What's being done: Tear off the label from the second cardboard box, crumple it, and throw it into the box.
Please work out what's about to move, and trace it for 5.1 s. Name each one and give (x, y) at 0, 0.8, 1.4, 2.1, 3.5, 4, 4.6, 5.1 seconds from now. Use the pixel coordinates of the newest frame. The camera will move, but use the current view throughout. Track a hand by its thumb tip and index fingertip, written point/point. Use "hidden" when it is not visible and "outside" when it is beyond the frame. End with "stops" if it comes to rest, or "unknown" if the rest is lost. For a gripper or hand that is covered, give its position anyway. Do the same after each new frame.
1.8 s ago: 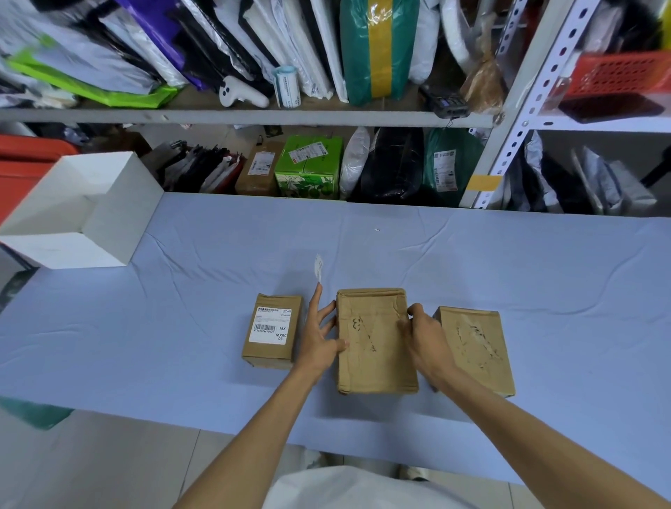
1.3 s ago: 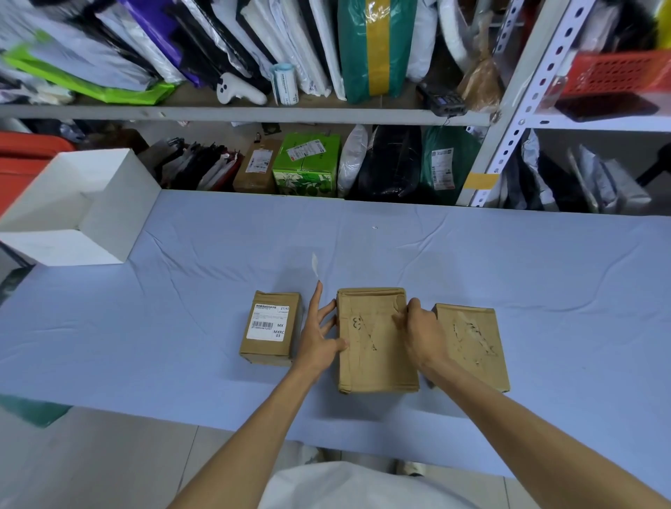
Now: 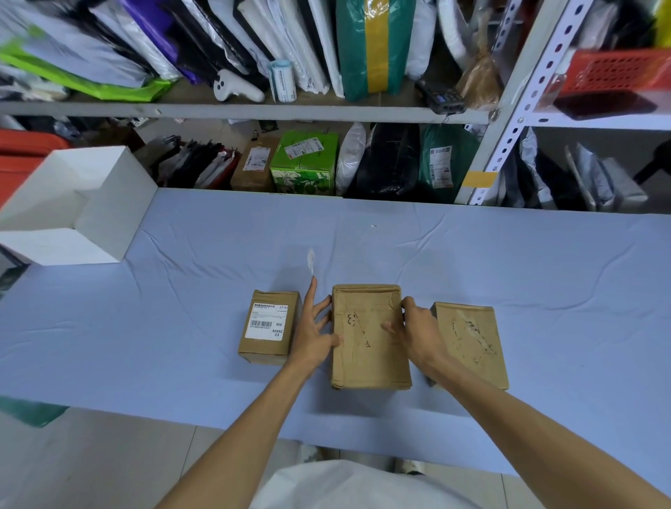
white barcode label: (311, 261) (332, 266) (352, 284) (365, 289) (366, 298) (369, 289) (370, 287) (368, 281)
left hand: (345, 341)/(315, 281) (338, 303)/(322, 275) (345, 299)/(333, 277) (358, 287)/(352, 273) (367, 291)/(366, 283) (370, 295)/(371, 285) (367, 284)/(361, 281) (369, 285)/(362, 279)
right hand: (385, 318)/(399, 315) (415, 321)/(407, 315) (389, 287)/(391, 263) (372, 297)/(369, 280) (370, 292)/(370, 292) (375, 290)/(366, 289) (373, 285)/(372, 284) (370, 282)/(367, 276)

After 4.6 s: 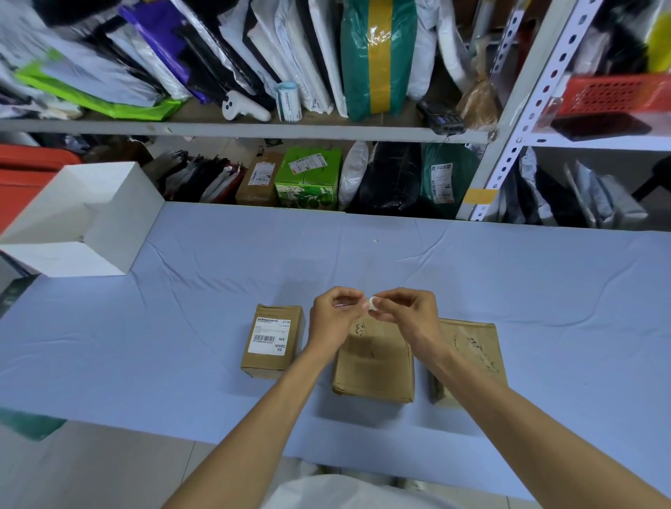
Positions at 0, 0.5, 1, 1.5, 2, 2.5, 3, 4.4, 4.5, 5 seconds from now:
white barcode label: (372, 303) (370, 298) (357, 292) (354, 290) (323, 294) (215, 317) (52, 336) hidden hidden hidden
left hand: (369, 301)/(364, 297) (372, 301)/(365, 295) (359, 290)/(349, 280) (356, 290)/(352, 284) (325, 297)/(321, 294) (220, 322)/(210, 325) (57, 345)/(46, 346) (15, 212)/(17, 209) stops
right hand: (376, 301)/(374, 300) (373, 299)/(370, 293) (361, 288)/(358, 290) (357, 286)/(359, 281) (325, 292)/(327, 287) (218, 319)/(216, 316) (66, 335)/(48, 334) (24, 196)/(30, 196) (25, 190)/(31, 193) (33, 192)/(46, 189)

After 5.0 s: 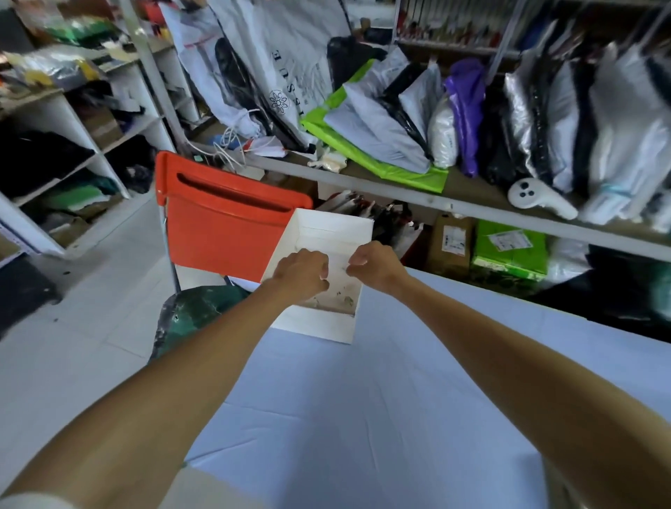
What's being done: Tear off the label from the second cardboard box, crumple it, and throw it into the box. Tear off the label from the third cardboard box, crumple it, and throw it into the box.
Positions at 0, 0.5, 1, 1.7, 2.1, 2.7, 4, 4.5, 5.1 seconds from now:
small brown cardboard box: (584, 507) (584, 507) (584, 507) (584, 507) (594, 505) (590, 491) (588, 486) stops
white barcode label: outside outside outside outside outside (611, 506) (611, 502) stops
left hand: (325, 282)/(323, 277) (452, 339)/(456, 336) outside (619, 489)/(617, 485) outside/(581, 490) outside/(584, 475) outside/(601, 479) outside/(608, 483) outside/(609, 481)
right hand: (351, 267)/(353, 261) (476, 339)/(478, 329) outside outside outside/(655, 494) outside/(666, 481) outside/(641, 477) outside/(635, 473) outside/(639, 473)

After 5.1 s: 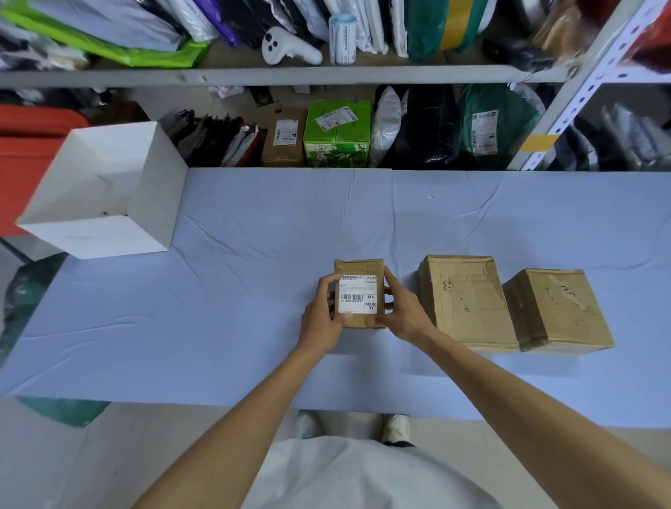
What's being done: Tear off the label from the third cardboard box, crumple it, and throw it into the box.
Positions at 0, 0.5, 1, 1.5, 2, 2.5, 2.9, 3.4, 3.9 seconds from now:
left hand: (347, 316)/(343, 277) (348, 314)/(339, 275) (350, 319)/(343, 284) (341, 297)/(334, 280) (347, 283)/(345, 280) (341, 279)/(341, 282) (338, 302)/(338, 278) (346, 283)/(341, 282) (338, 283)/(336, 285)
right hand: (368, 322)/(380, 267) (369, 323)/(378, 268) (367, 325)/(380, 268) (369, 324)/(379, 269) (369, 326)/(386, 269) (369, 327)/(386, 270) (370, 323)/(374, 280) (367, 334)/(385, 268) (363, 337)/(382, 265)

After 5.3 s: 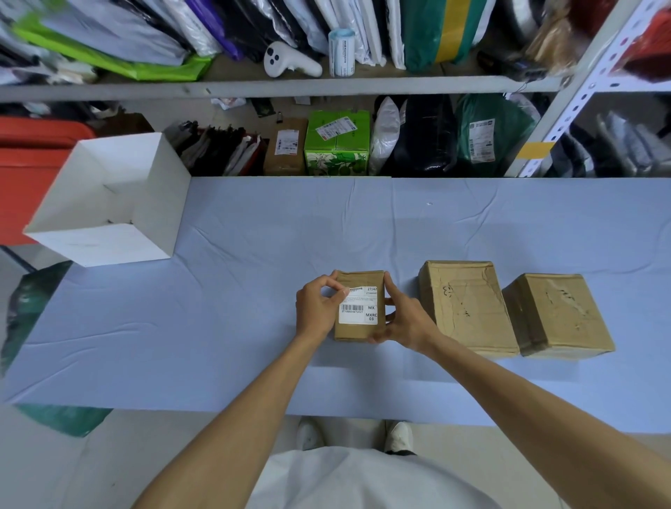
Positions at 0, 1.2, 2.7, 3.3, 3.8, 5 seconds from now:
right hand: (369, 341)/(385, 270) (370, 339)/(386, 269) (375, 326)/(389, 263) (375, 326)/(391, 263) (377, 331)/(393, 264) (379, 330)/(389, 266)

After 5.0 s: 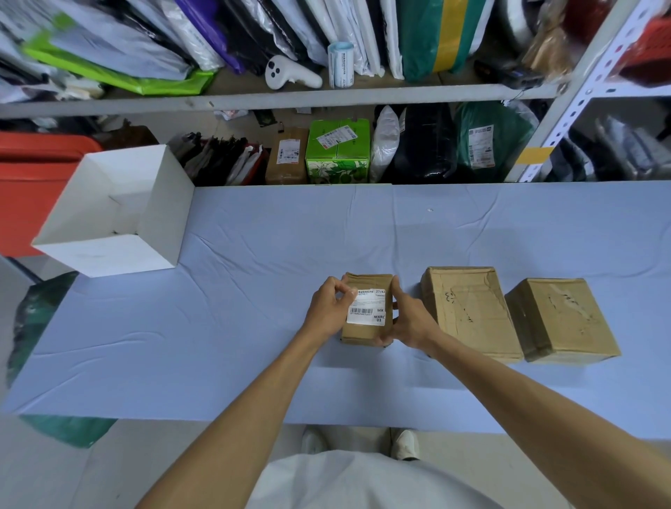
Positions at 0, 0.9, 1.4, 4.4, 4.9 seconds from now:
white barcode label: (367, 306) (362, 283) (331, 281) hidden hidden
left hand: (354, 290)/(348, 294) (353, 299)/(341, 274) (339, 293)/(324, 280) (363, 307)/(363, 295) (367, 299)/(365, 295)
right hand: (382, 337)/(391, 273) (375, 325)/(393, 271) (378, 341)/(388, 273) (378, 308)/(372, 290) (368, 304)/(364, 287)

